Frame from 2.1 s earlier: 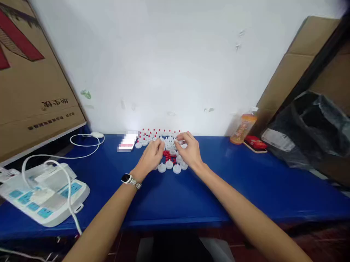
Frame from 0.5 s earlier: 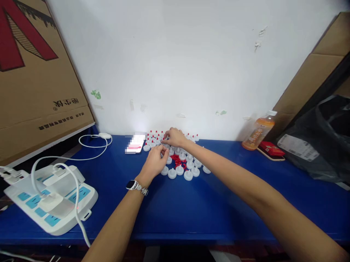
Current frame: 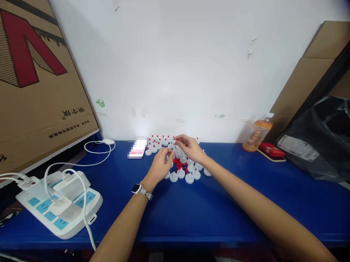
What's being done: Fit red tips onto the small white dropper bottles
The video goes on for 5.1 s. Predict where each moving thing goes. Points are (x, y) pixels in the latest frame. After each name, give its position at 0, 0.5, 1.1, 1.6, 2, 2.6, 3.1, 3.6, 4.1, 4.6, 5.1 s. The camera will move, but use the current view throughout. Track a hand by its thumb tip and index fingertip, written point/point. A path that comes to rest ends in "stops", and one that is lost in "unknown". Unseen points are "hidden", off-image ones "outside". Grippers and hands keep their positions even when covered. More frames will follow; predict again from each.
white dropper cap: (175, 143) (185, 156) (186, 158) (195, 152) (194, 151) (177, 154) hidden hidden hidden hidden hidden
left hand: (173, 152)/(174, 155) (185, 160)/(184, 163) (181, 154)/(179, 161) (169, 144)/(164, 155) (183, 160)/(184, 160) (170, 161)/(171, 162) (168, 159)/(167, 158) (171, 155)/(173, 150) (186, 181)/(173, 151) (186, 175)/(172, 150) (186, 175)/(172, 148)
right hand: (177, 142)/(174, 140) (186, 160)/(176, 150) (183, 161)/(179, 154) (196, 155)/(189, 152) (192, 153)/(192, 149) (177, 154)/(176, 155) (173, 162)/(172, 159) (173, 166)/(171, 156) (191, 167)/(191, 156) (188, 161)/(187, 154) (187, 165)/(184, 155)

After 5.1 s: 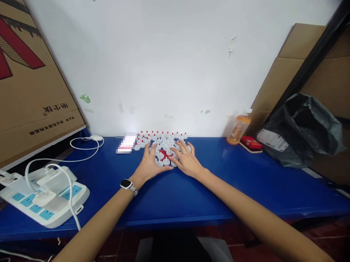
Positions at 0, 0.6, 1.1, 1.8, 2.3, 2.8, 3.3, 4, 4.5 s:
white dropper cap: hidden (185, 136) (179, 134) (174, 147) (182, 142) (175, 147) (145, 146) hidden hidden
white dropper cap: hidden hidden hidden hidden hidden hidden hidden (149, 137) (168, 148)
left hand: (170, 168)/(158, 143) (170, 141)/(173, 141) (166, 141)/(168, 140) (171, 144)/(169, 152) (164, 143)/(162, 149) (151, 143)/(151, 147) (134, 145)/(135, 147) (139, 142)/(140, 144) (165, 147)/(165, 152)
right hand: (171, 158)/(170, 150) (184, 135)/(185, 134) (178, 132)/(176, 131) (174, 149)/(169, 145) (181, 143)/(179, 142) (176, 146)/(175, 146) (146, 146)/(145, 148) (148, 137)/(148, 137) (168, 149)/(166, 145)

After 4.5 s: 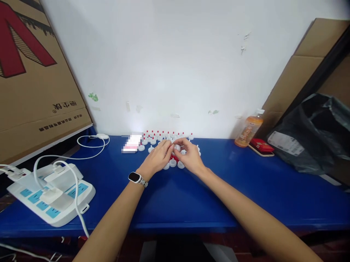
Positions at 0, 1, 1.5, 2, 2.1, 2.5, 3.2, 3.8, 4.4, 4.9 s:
white dropper cap: (177, 148) (192, 137) (184, 138) hidden hidden hidden hidden hidden hidden hidden
white dropper cap: hidden hidden hidden (179, 135) (179, 134) (179, 145) (184, 144) (197, 133) (185, 135) hidden
left hand: (174, 147)/(173, 152) (171, 146)/(171, 149) (174, 149)/(171, 154) (173, 148)/(171, 153) (171, 147)/(170, 152) (175, 146)/(174, 149) (167, 136)/(165, 147) (183, 139)/(182, 143) (180, 141)/(179, 145) (177, 142)/(175, 145)
right hand: (176, 149)/(174, 145) (192, 135)/(191, 135) (184, 137)/(184, 139) (179, 134)/(180, 135) (180, 132)/(180, 132) (180, 146)/(176, 145) (185, 147)/(179, 142) (198, 131)/(196, 132) (185, 132)/(187, 132) (186, 134)/(186, 134)

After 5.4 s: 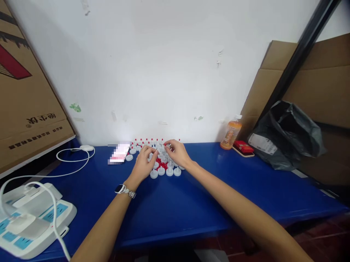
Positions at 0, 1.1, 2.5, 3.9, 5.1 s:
white dropper cap: (167, 148) (166, 156) (149, 149) hidden hidden
white dropper cap: hidden hidden hidden (160, 155) (170, 150)
left hand: (157, 152)/(158, 155) (163, 153)/(164, 160) (145, 162)/(148, 159) (152, 152)/(153, 154) (155, 157)/(154, 161)
right hand: (166, 147)/(163, 146) (166, 159)/(162, 153) (149, 145)/(147, 147) (159, 155)/(157, 153) (169, 151)/(169, 151)

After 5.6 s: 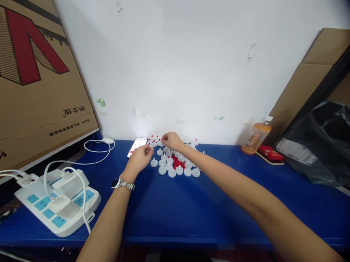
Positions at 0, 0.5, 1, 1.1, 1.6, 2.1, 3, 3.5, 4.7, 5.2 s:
white dropper cap: hidden hidden (167, 142) (166, 142) (176, 142) (187, 153) (202, 145) (197, 141) hidden hidden
left hand: (154, 150)/(152, 154) (158, 156)/(155, 158) (154, 148)/(152, 152) (155, 149)/(153, 153) (164, 147)/(162, 151) (186, 150)/(183, 156) (187, 155)/(185, 158) (191, 151)/(190, 156) (182, 147)/(182, 156) (186, 155)/(184, 159)
right hand: (164, 142)/(162, 142) (161, 149)/(161, 150) (167, 141)/(167, 140) (167, 142)/(167, 141) (176, 139)/(175, 139) (186, 154)/(184, 149) (204, 145)/(203, 144) (198, 141)/(199, 140) (189, 155)/(183, 150) (188, 160)/(186, 154)

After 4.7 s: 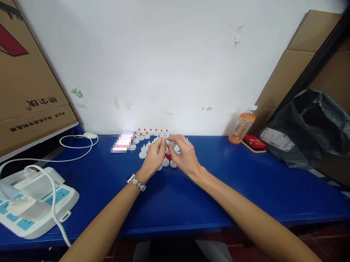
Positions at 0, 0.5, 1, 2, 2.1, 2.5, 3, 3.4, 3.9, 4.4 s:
left hand: (165, 139)/(166, 148) (169, 147)/(168, 151) (167, 139)/(165, 151) (170, 142)/(166, 149) (170, 145)/(167, 149) (167, 137)/(162, 151) (170, 145)/(168, 153) (170, 146)/(167, 151) (167, 139)/(164, 153) (172, 144)/(170, 151)
right hand: (172, 146)/(166, 141) (171, 151)/(169, 145) (172, 148)/(164, 143) (173, 146)/(170, 140) (173, 147)/(170, 139) (171, 146)/(164, 139) (174, 149)/(167, 143) (172, 148)/(169, 149) (173, 147)/(167, 146) (173, 148)/(170, 134)

